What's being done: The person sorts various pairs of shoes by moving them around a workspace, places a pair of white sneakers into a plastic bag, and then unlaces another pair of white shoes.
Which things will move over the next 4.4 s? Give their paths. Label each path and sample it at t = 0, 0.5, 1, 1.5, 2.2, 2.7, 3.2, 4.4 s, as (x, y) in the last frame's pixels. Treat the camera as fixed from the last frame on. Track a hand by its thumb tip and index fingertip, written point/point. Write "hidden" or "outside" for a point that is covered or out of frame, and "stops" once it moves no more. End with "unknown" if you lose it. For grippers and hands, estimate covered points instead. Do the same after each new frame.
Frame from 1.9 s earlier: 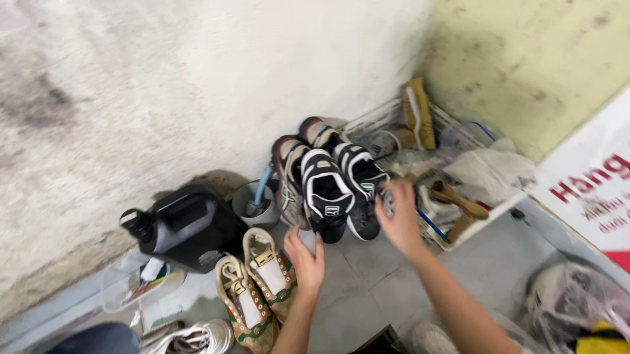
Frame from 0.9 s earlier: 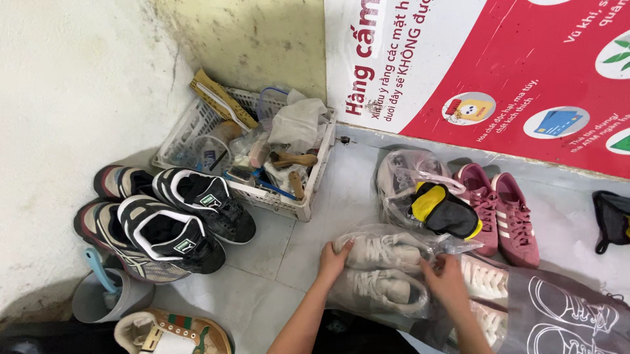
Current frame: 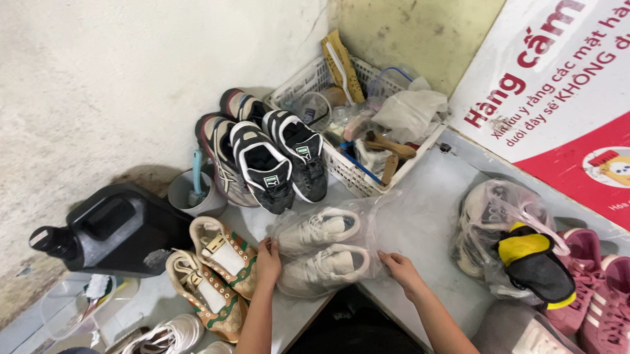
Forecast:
clear plastic zip bag: (330, 248) (328, 254) (291, 261) (242, 251) (224, 289) (175, 305) outside (127, 336)
pair of white-grey sneakers with green lining: (323, 251) (317, 257) (294, 276) (255, 260) (230, 282) (185, 313) outside (161, 351)
left hand: (274, 240)/(268, 239) (286, 249)/(276, 236) (282, 177)/(290, 165) (215, 228)/(214, 216) (213, 222)/(211, 222) (203, 231)/(197, 240) (229, 252)/(227, 254) outside
right hand: (382, 253)/(382, 257) (391, 249)/(392, 255) (329, 230)/(325, 232) (327, 188)/(326, 184) (215, 233)/(215, 221) (212, 242)/(215, 232) (235, 257)/(230, 249) (288, 193)/(279, 193)

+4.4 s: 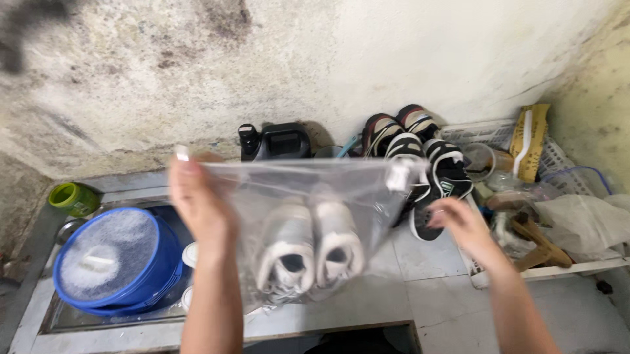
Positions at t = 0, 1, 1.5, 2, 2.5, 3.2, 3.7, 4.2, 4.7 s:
clear plastic zip bag: (300, 221) (181, 216) (248, 190) (256, 186) (266, 183) (253, 198) (194, 203) (134, 214) (153, 200)
pair of white-grey sneakers with green lining: (310, 248) (199, 251) (254, 223) (263, 215) (274, 213) (263, 230) (217, 234) (154, 246) (171, 231)
pair of tan sneakers with green stripes: hidden (322, 253) (411, 301) (440, 308) (444, 240) (443, 233) (440, 240) (441, 241) (441, 224)
left hand: (190, 167)/(212, 167) (24, 196)/(24, 176) (137, 140)/(160, 144) (171, 135)/(188, 137) (185, 136)/(200, 141) (172, 153)/(191, 153) (44, 178)/(29, 157) (6, 205)/(27, 194) (31, 178)/(30, 158)
right hand: (438, 213)/(430, 208) (308, 232)/(320, 230) (410, 282)/(413, 281) (429, 282)/(445, 281) (450, 228)/(466, 223) (444, 217)/(470, 208) (471, 227)/(501, 222) (446, 235)/(462, 223) (458, 220)/(485, 208)

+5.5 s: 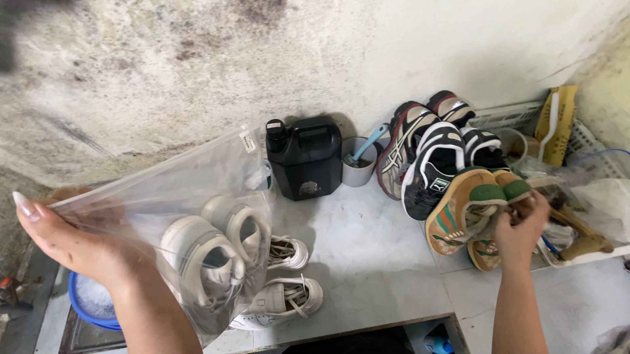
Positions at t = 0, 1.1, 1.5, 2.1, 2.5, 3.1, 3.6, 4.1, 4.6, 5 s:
clear plastic zip bag: (192, 226) (84, 256) (77, 277) (79, 292) (106, 271) (177, 228) (268, 178) (424, 199) (429, 204) (376, 203)
pair of white-grey sneakers with green lining: (217, 253) (120, 277) (112, 298) (112, 310) (133, 293) (191, 246) (282, 210) (474, 245) (489, 217) (421, 202)
pair of all-white leather sneakers: (278, 282) (250, 275) (251, 264) (238, 262) (250, 255) stops
black plastic jerrycan: (305, 157) (305, 157) (305, 157) (305, 157) (299, 155) (333, 193) (522, 289) outside outside (571, 256)
left hand: (44, 219)/(27, 194) outside outside outside outside (52, 221)/(60, 208) (168, 166)/(176, 148) (335, 154)/(333, 139) (362, 155)/(367, 154) (302, 151)/(315, 153)
right hand: (507, 212)/(534, 195) (284, 279)/(269, 260) (276, 241)/(271, 244) (246, 234)/(242, 242) (298, 133)/(297, 107) (345, 168)/(355, 162) (568, 281)/(587, 289) outside outside (453, 176)/(455, 164)

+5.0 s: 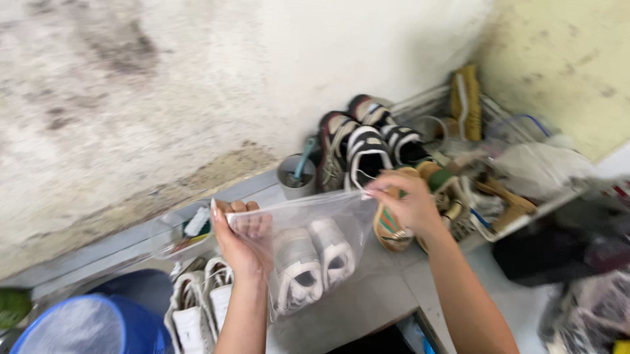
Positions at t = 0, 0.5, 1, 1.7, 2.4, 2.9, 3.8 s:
clear plastic zip bag: (305, 241) (276, 249) (285, 263) (287, 266) (311, 262) (332, 272) (154, 255)
pair of white-grey sneakers with green lining: (313, 264) (242, 272) (231, 289) (231, 289) (231, 289) (308, 274) (311, 267)
left hand: (217, 209)/(230, 207) (193, 227)/(174, 236) (256, 217)/(264, 226) (254, 231)/(267, 232) (301, 237)/(312, 229) (280, 259)/(269, 256) outside
right hand: (370, 194)/(369, 181) (308, 225)/(311, 221) (326, 256)/(327, 251) (313, 284)/(309, 279) (372, 253)/(362, 251) (347, 264)/(341, 250) (352, 269)/(354, 250)

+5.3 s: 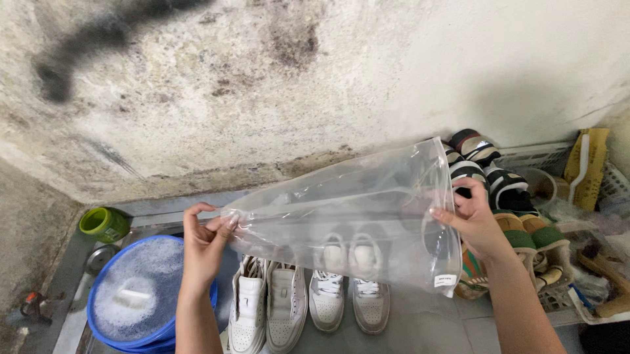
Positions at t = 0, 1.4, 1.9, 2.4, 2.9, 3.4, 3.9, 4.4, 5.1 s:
clear plastic zip bag: (349, 216) (396, 276) (387, 282) outside (571, 218) stops
grey cup with blue brush: (382, 192) (382, 192) (382, 192) (382, 192) (382, 192) (374, 190) (309, 197) (301, 198) (270, 198)
clear plastic tub with sponge and brush: (265, 208) (265, 208) (265, 208) (265, 208) (265, 208) (265, 208) (265, 208) (254, 204) (205, 210)
left hand: (230, 223)/(216, 209) (392, 279)/(392, 252) (394, 270)/(395, 255) (388, 245)/(391, 241) (393, 216)/(379, 192) (377, 202)/(370, 198) (310, 214)/(305, 209) (272, 220)/(262, 214) (224, 224)/(219, 224)
right hand: (438, 212)/(451, 187) (410, 213)/(404, 190) (404, 308)/(399, 278) outside (589, 225)/(629, 198) (503, 231)/(501, 210) (384, 260)/(382, 247) (345, 240)/(343, 222) (273, 215)/(278, 205)

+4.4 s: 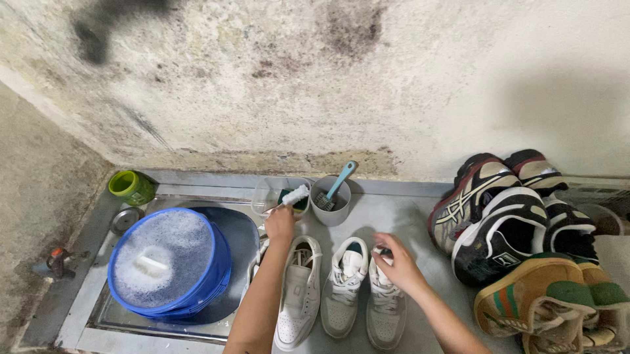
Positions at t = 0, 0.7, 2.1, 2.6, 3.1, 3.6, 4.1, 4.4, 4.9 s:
grey cup with blue brush: (331, 200) (298, 195) (284, 197) stops
clear plastic tub with sponge and brush: (282, 198) (232, 195) (239, 201) stops
white shoelace: (385, 295) (385, 295) (385, 295) (385, 295) (395, 286) (393, 293) (395, 294) (392, 301) (396, 291)
left hand: (298, 218)/(289, 210) (249, 213)/(245, 214) (360, 290)/(357, 265) (373, 289)/(366, 270) (385, 272)/(384, 262) (374, 267)/(370, 268) (368, 280)/(366, 276) (367, 277)/(365, 288) (379, 248)/(374, 227)
right hand: (374, 256)/(374, 236) (299, 213)/(306, 203) (392, 299)/(405, 262) (403, 295)/(406, 276) (405, 285)/(409, 279) (428, 279)/(430, 274) (440, 289)/(446, 286) (437, 310)/(435, 308) (430, 248)/(434, 232)

